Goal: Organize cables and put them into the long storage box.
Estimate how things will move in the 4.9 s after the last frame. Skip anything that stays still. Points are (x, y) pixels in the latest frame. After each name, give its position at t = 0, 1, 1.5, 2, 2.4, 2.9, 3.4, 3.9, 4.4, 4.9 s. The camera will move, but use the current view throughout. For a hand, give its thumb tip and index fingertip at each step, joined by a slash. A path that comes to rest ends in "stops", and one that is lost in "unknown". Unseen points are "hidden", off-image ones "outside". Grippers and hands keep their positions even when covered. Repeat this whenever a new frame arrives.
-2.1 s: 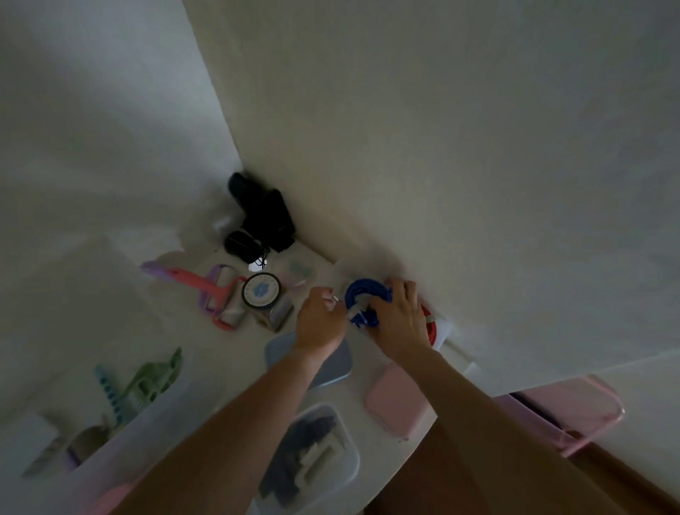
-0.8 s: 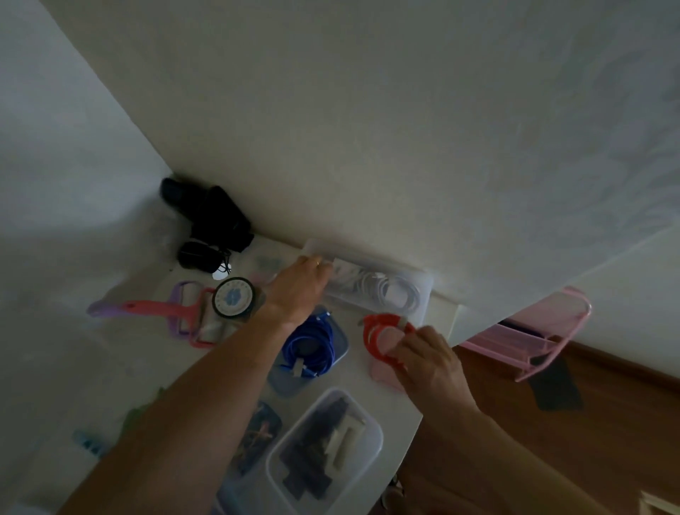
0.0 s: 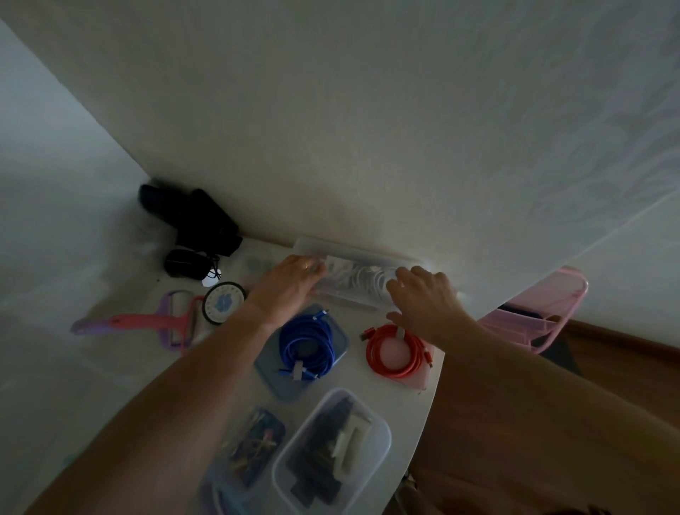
coiled blue cable: (307, 344) (307, 344) (307, 344) (307, 344) (307, 344) (303, 343) (324, 262) (332, 266) (367, 269) (382, 284)
coiled blue cable: (306, 348) (306, 348) (306, 348) (306, 348) (306, 348) (301, 348) (320, 265) (318, 264) (324, 271) (316, 261)
coiled red cable: (396, 353) (396, 353) (396, 350) (325, 261) (319, 273) (331, 274) stops
left hand: (315, 289)/(320, 266) (316, 250)/(285, 239) (310, 227)/(313, 234) (291, 268)/(307, 231) (305, 275)/(317, 229) (289, 276)/(311, 228) (293, 250)/(305, 227) (300, 255)/(312, 230) (318, 260)/(323, 244) (332, 282)/(341, 249)
right hand: (400, 330)/(403, 295) (424, 252)/(453, 265) (409, 344)/(423, 338) (331, 255)/(342, 251) (329, 263)/(332, 256) (318, 340)/(331, 314) (338, 266)/(347, 249) (354, 270)/(347, 261) (393, 270)/(388, 259) (385, 299)/(389, 279)

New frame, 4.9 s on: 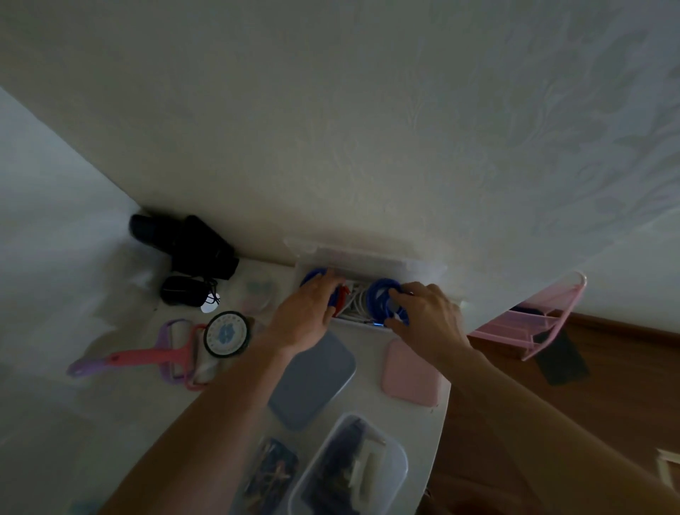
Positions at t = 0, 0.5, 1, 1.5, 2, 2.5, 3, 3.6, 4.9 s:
long clear storage box: (361, 294) (361, 294) (361, 294) (361, 301) (362, 299) (362, 297) (360, 291) (356, 280) (356, 280)
left hand: (334, 303)/(341, 269) (361, 321)/(341, 282) (310, 320)/(314, 304) (282, 287)/(283, 282) (313, 308)/(310, 305) (309, 320)/(302, 302) (319, 321)/(307, 288) outside outside
right hand: (390, 317)/(392, 296) (372, 315)/(375, 297) (398, 332)/(401, 324) (416, 335)/(435, 301) (409, 322)/(433, 293) (400, 337)/(415, 304) (398, 331)/(411, 299) outside outside

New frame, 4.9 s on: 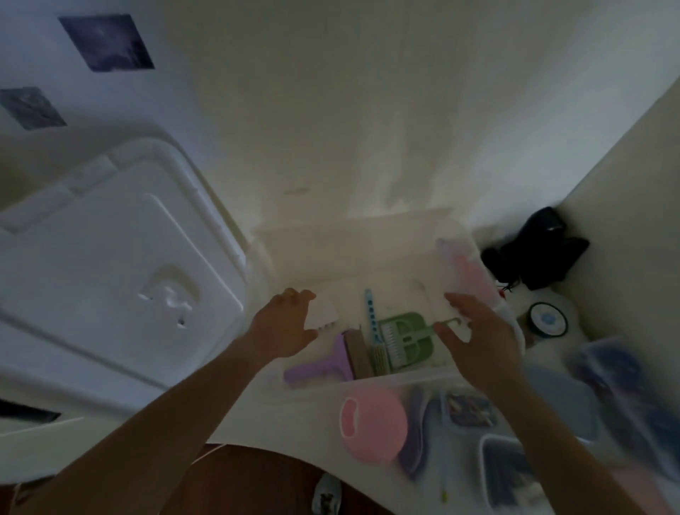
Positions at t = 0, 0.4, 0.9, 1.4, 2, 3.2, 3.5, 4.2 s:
purple lint roller: (338, 361) (338, 361) (346, 347) (339, 311) (346, 303) (583, 396) (549, 389) (540, 388)
green dustpan and brushes: (399, 341) (399, 341) (387, 353) (391, 340) (430, 305) (606, 441) (576, 422) (578, 419)
white rectangular block: (320, 312) (320, 312) (320, 312) (337, 320) (359, 330) (562, 431) hidden hidden
left hand: (318, 331)/(311, 293) (362, 360)/(360, 317) (334, 357)/(336, 327) (326, 318)/(321, 310) (347, 327)/(327, 298) (590, 429)/(545, 404) (548, 411)/(515, 384) (637, 399)/(623, 363)
right hand: (434, 325)/(444, 300) (387, 333)/(406, 297) (361, 337)/(394, 311) (382, 322)/(393, 323) (434, 282)/(443, 290) (615, 415)/(612, 423) (584, 397)/(589, 395) (653, 425)/(652, 413)

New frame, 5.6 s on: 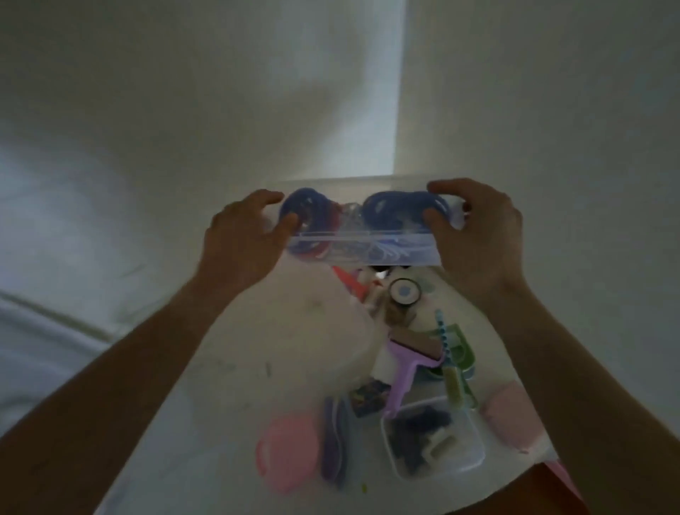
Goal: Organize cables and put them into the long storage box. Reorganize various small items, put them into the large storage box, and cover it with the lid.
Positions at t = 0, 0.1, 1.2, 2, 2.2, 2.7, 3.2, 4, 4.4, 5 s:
coiled blue cable: (402, 211) (329, 222) (252, 329) stops
coiled blue cable: (306, 211) (236, 229) (194, 355) (203, 357) stops
coiled red cable: (322, 228) (255, 245) (215, 351) (215, 356) stops
long clear storage box: (361, 223) (293, 237) (231, 341) stops
clear tub of dark and white parts: (431, 436) (431, 436) (431, 436) (431, 436) (431, 436) (430, 435) (441, 473) (307, 285) (301, 300) (308, 306)
left hand: (295, 213)/(283, 197) (226, 232)/(213, 217) (189, 381)/(174, 353) (299, 336)/(278, 303) (359, 370)/(336, 335) (405, 451)/(382, 440) (405, 484)/(389, 478) (272, 267)/(257, 264) (273, 281)/(270, 274) (298, 322)/(303, 292)
right hand: (433, 212)/(428, 189) (354, 218)/(347, 199) (265, 333)/(258, 314) (377, 317)/(379, 284) (472, 337)/(483, 298) (472, 437)/(485, 423) (479, 482)/(484, 467) (330, 310)/(343, 311) (296, 325)/(308, 323) (301, 320)/(309, 324)

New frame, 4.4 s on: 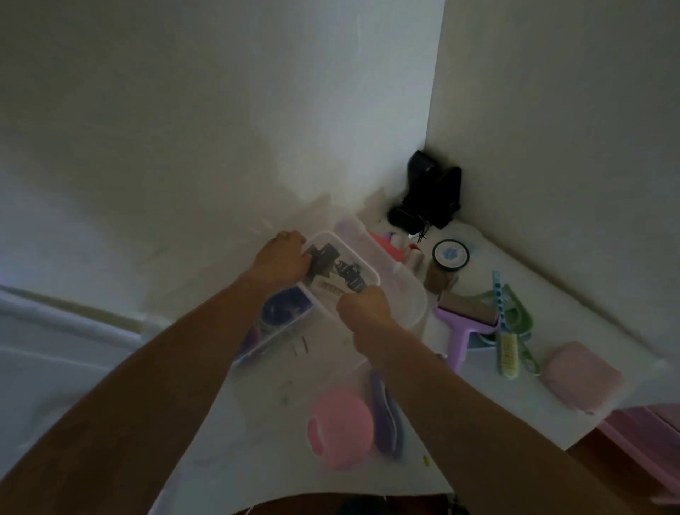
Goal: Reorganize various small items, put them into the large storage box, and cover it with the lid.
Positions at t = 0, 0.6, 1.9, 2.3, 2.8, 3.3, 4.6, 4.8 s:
purple lint roller: (463, 321) (463, 321) (472, 316) (464, 308) (447, 299) (452, 298) (541, 343) (541, 343)
green dustpan and brushes: (506, 322) (506, 322) (502, 311) (514, 307) (529, 292) (522, 296) stops
white rectangular block: hidden hidden hidden (457, 334) (443, 320) (443, 323) (442, 328) (442, 328)
box with blue-gray lid: (483, 338) (483, 338) (483, 338) (483, 338) (483, 338) (472, 330) (548, 263) (551, 262)
left hand: (307, 255)/(301, 247) (334, 297)/(335, 264) (491, 366)/(455, 337) (464, 348)/(444, 324) (444, 349)/(431, 324) (444, 348)/(433, 321) (508, 245)/(515, 263) (514, 245)/(519, 266)
right hand: (339, 301)/(350, 297) (338, 294)/(346, 298) (493, 346)/(526, 329) (540, 333)/(549, 318) (542, 320)/(566, 305) (511, 368)/(486, 312) (640, 231)/(610, 215) (627, 288)/(618, 294)

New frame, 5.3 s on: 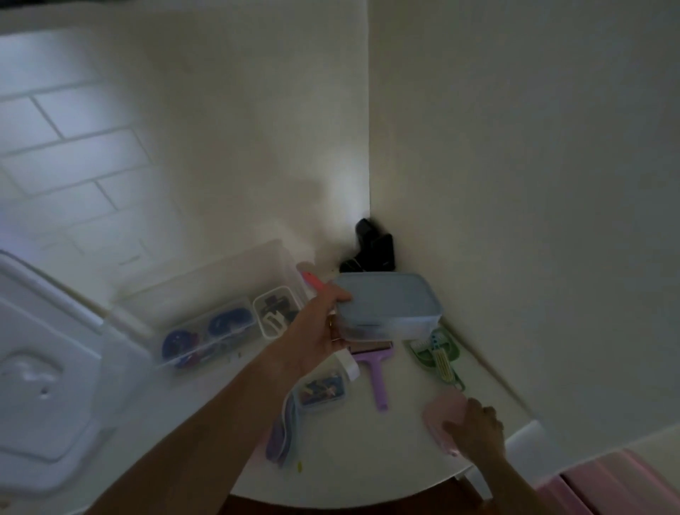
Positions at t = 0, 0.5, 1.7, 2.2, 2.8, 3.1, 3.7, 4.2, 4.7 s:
box with blue-gray lid: (387, 304) (380, 369) (156, 316) (149, 329) (165, 325) stops
pink square case: (447, 418) (455, 388) (198, 299) (176, 311) (234, 301) (225, 307) (217, 306) (224, 308) (224, 308)
left hand: (354, 298)/(358, 297) (359, 365)/(356, 370) (159, 329)/(155, 318) (150, 352)/(139, 339) (155, 353)/(149, 327) (166, 376)/(179, 342) (182, 337)/(184, 316) (291, 360)/(295, 348) (335, 388)/(327, 378)
right hand: (444, 425)/(470, 411) (468, 381)/(474, 383) (192, 288)/(205, 296) (170, 303)/(193, 307) (236, 288)/(248, 300) (225, 306)/(241, 306) (217, 303)/(239, 292) (328, 362)/(335, 352) (380, 381)/(395, 362)

